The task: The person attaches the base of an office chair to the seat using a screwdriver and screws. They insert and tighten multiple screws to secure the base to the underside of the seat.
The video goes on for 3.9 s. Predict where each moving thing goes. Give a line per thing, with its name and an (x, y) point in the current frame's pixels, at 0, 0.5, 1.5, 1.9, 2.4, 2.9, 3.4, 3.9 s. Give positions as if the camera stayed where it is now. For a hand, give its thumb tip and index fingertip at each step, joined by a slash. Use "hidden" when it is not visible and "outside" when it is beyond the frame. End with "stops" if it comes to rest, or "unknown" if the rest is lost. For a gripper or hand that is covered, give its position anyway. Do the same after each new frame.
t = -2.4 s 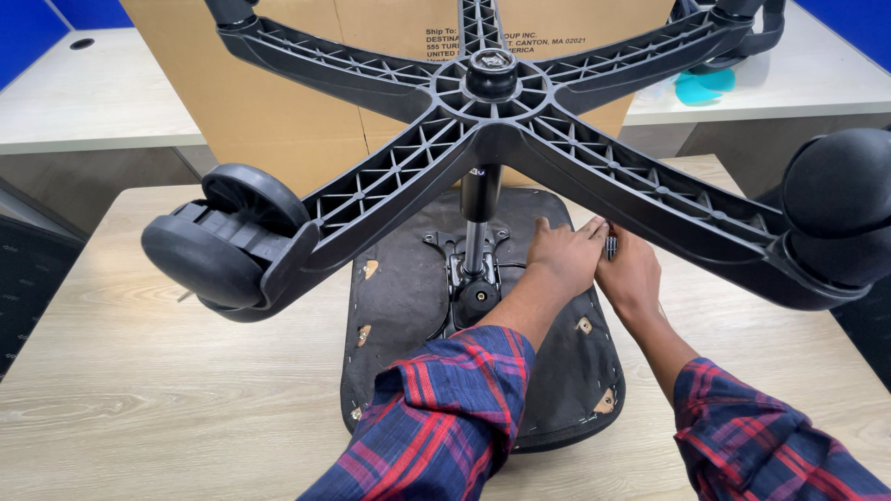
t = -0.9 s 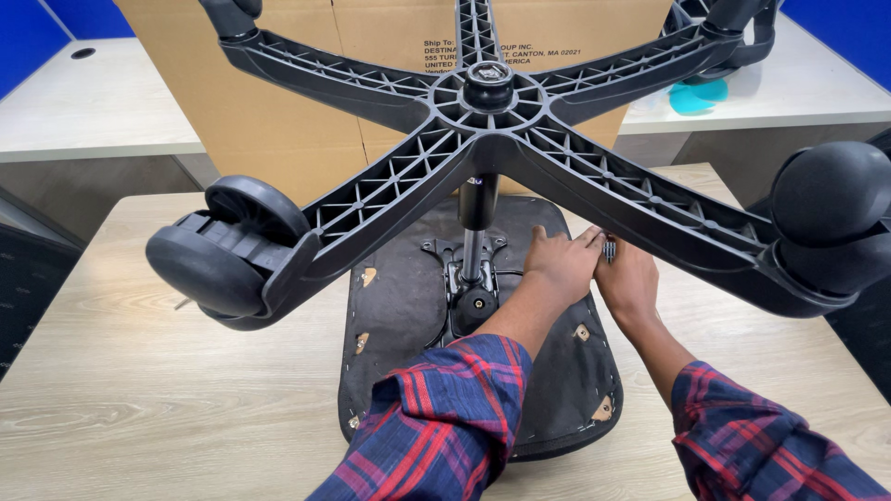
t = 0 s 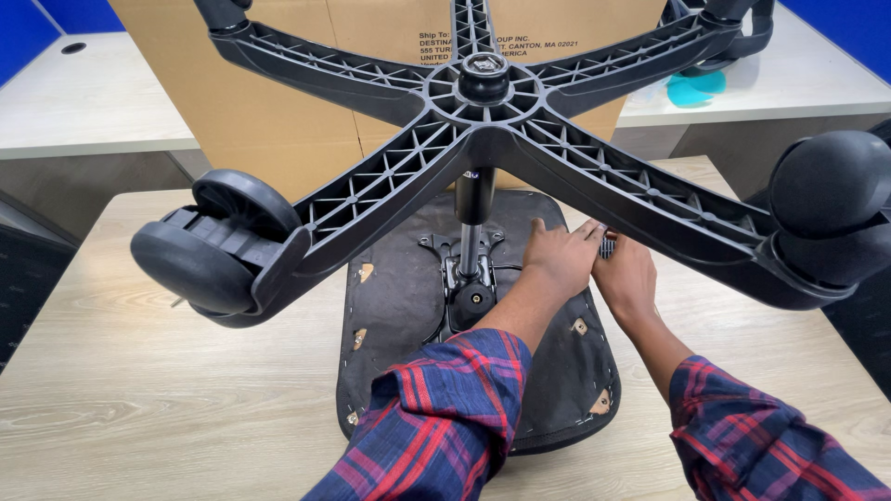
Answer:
left hand: (579, 257)/(599, 225) (578, 257)/(599, 226) (568, 251)/(594, 229) (554, 266)/(593, 227) (565, 248)/(597, 227) (563, 249)/(596, 225) (563, 251)/(595, 225) (572, 249)/(595, 224)

